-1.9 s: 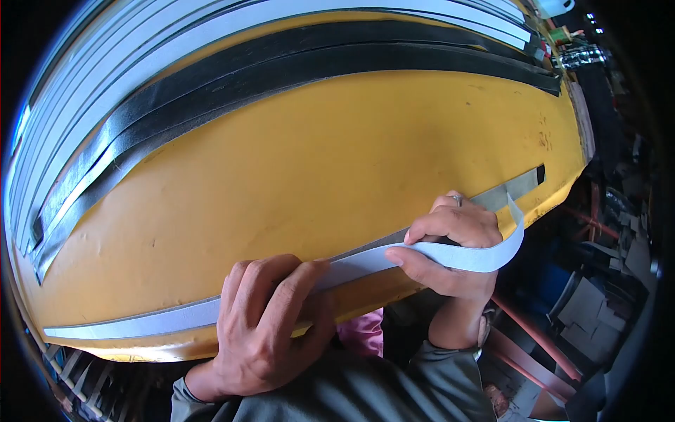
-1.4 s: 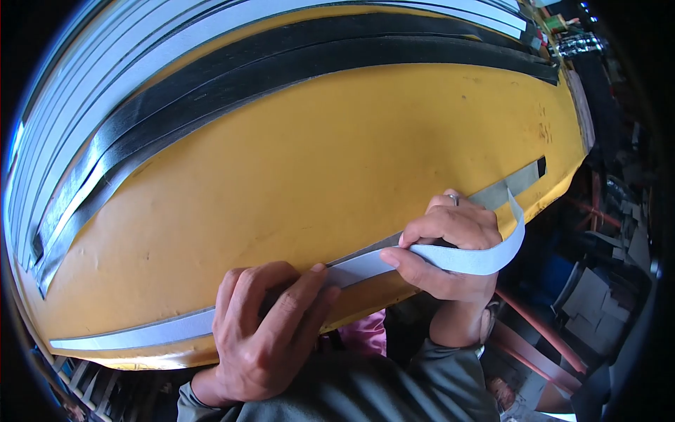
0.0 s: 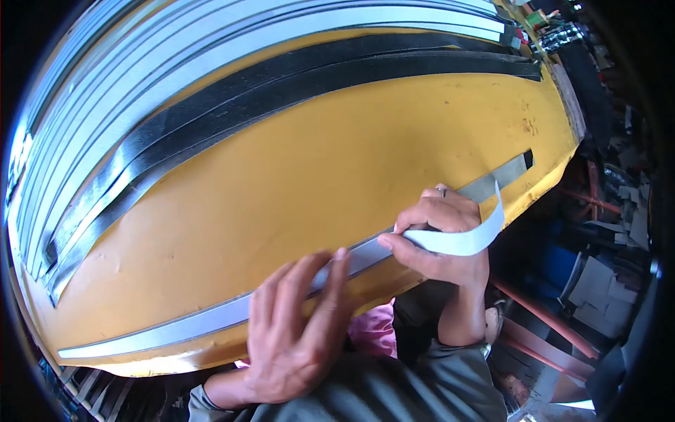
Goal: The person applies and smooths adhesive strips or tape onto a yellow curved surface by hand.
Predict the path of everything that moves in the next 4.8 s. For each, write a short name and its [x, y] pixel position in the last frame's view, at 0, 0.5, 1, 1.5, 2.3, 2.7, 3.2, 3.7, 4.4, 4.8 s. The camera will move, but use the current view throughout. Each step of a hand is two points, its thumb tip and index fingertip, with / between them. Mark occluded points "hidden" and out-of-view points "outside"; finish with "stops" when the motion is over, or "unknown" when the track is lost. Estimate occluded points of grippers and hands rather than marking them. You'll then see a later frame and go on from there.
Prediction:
white strip: [316, 280] [251, 309] [125, 338] [115, 352] [166, 362] [256, 326] [213, 335] [253, 307] [259, 302] [247, 307]
left hand: [345, 305]/[343, 260] [241, 362]/[202, 321] [112, 368]/[90, 352] [93, 346]/[73, 344] [261, 331]/[254, 314] [265, 334]/[249, 317] [261, 326]/[244, 307] [251, 322]/[238, 301] [245, 316]/[242, 291] [280, 316]/[274, 286]
right hand: [389, 235]/[404, 229] [391, 251]/[409, 237] [383, 229]/[399, 227] [253, 315]/[267, 308] [248, 338]/[248, 281] [336, 319]/[364, 226] [365, 289]/[373, 269] [381, 269]/[406, 253] [378, 260]/[398, 243] [376, 259]/[396, 244]

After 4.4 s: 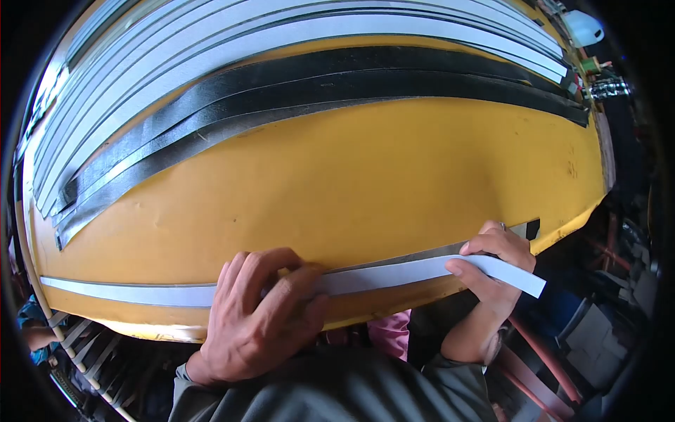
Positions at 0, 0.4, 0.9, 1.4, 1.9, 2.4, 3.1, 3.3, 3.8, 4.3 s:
white strip: [327, 284] [312, 287] [311, 286] [278, 290] [279, 292] [305, 287] [315, 285] [320, 284] [332, 283] [379, 278]
left hand: [305, 296]/[318, 270] [341, 301]/[351, 270] [348, 296]/[355, 272] [367, 294]/[394, 252] [387, 289]/[397, 264] [416, 282]/[431, 253] [413, 281]/[429, 255] [414, 280]/[431, 253] [416, 279]/[433, 255] [457, 268]/[476, 228]
right hand: [444, 262]/[466, 249] [443, 260]/[465, 250] [442, 259]/[464, 249] [441, 261]/[462, 248] [442, 260]/[461, 249] [447, 261]/[485, 224] [475, 249]/[500, 238] stops

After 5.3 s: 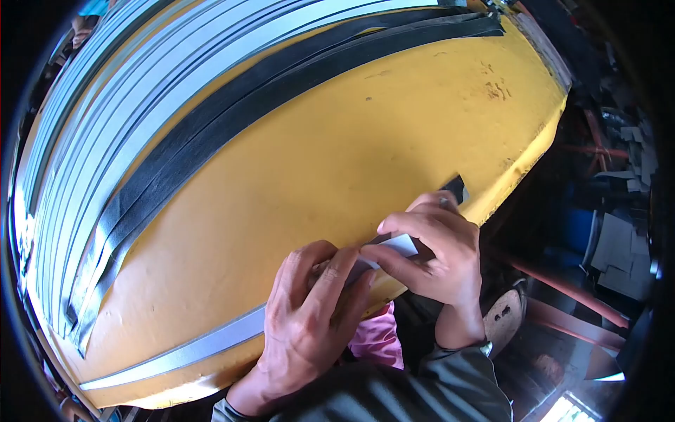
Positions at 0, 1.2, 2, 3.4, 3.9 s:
white strip: [237, 332] [247, 305] [252, 314] [207, 360] [182, 375]
left hand: [362, 282]/[356, 251] [366, 275]/[364, 247] [361, 279]/[360, 258] [220, 396]/[184, 356] [289, 364]/[239, 332]
right hand: [371, 247]/[385, 227] [407, 231]/[427, 193] [413, 231]/[431, 186] [240, 397]/[216, 362] [401, 343]/[431, 289]

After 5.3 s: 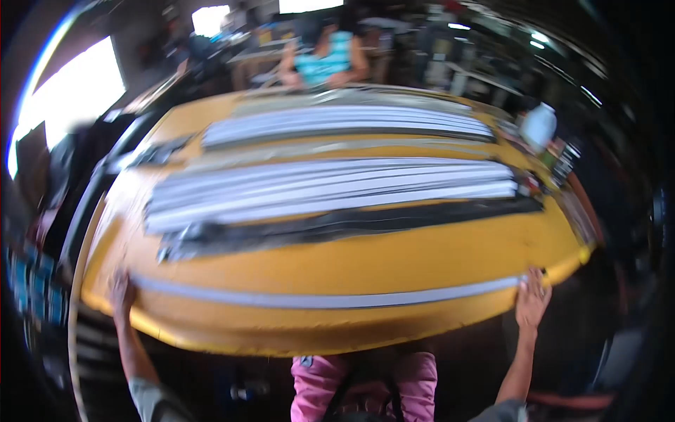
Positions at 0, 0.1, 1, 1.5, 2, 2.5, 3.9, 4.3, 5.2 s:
white strip: [329, 302] [347, 302] [407, 232] [392, 169] [389, 170] hidden hidden hidden hidden
grey-backed black strip: [329, 302] [336, 298] [367, 238] [363, 170] [358, 172] hidden hidden hidden hidden
left hand: [136, 285]/[127, 271] [132, 274]/[119, 271] [134, 241]/[132, 245] [187, 198]/[183, 201] [204, 189]/[195, 173] [267, 202]/[254, 181] [295, 232]/[283, 219] [286, 234]/[276, 221] [202, 232]/[197, 235]
right hand: [524, 284]/[531, 271] [526, 283]/[534, 271] [528, 219]/[526, 219] [481, 166]/[481, 164] [481, 158]/[483, 156] [434, 222]/[439, 207] [440, 221]/[443, 210] [443, 220]/[445, 210] [450, 219]/[453, 213]

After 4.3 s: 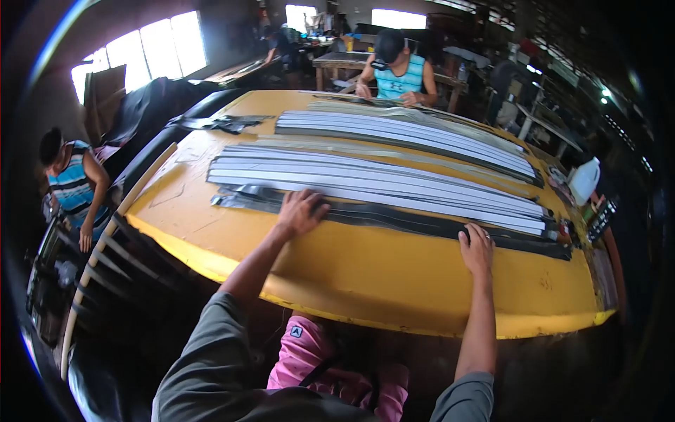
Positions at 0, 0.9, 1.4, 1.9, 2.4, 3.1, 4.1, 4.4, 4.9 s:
black leather strip: hidden [343, 220] [343, 220] [396, 229] [394, 226] [376, 216] [404, 216] [429, 210] [440, 270]
left hand: [324, 207]/[319, 196] [256, 189]/[251, 192] [246, 196]/[246, 193] [234, 187]/[232, 183] [235, 186]/[231, 185] [234, 185]/[229, 187] [186, 125]/[183, 129] [162, 147]/[163, 148] [176, 203]/[175, 198]
right hand: [462, 234]/[467, 227] [469, 236]/[475, 232] [469, 235]/[473, 230] [420, 219]/[428, 213] [259, 203]/[262, 178] [335, 202]/[331, 190] [509, 239]/[513, 228] [528, 238]/[529, 222] [587, 257]/[588, 235]

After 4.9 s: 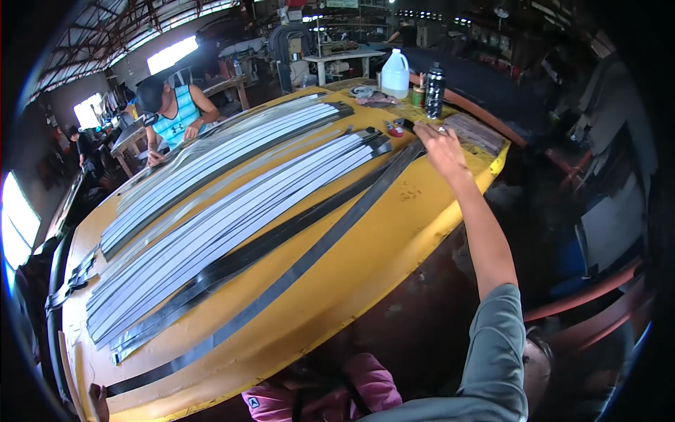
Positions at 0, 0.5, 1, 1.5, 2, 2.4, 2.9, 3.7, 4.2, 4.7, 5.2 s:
black leather strip: [290, 276] [291, 271] [256, 303] [234, 313] [241, 309] [279, 287] [287, 287] [235, 318] [233, 318] [226, 320] [193, 344]
left hand: [99, 383]/[94, 379] [113, 363]/[106, 358] [120, 387]/[109, 380] [119, 394]/[108, 392] [130, 378]/[116, 374] [124, 380]/[110, 369] [128, 376]/[115, 368] [126, 400]/[105, 389] [122, 379]/[113, 387] [111, 384]/[103, 389] outside/[108, 420]
right hand: [431, 141]/[416, 123] [387, 218]/[402, 199] [422, 208]/[421, 196] [415, 201]/[426, 191] [416, 203]/[424, 193] [335, 234]/[350, 217] [333, 243]/[353, 222] [339, 238]/[352, 219] [337, 241]/[350, 224] [335, 243]/[349, 226] [285, 280]/[287, 262]

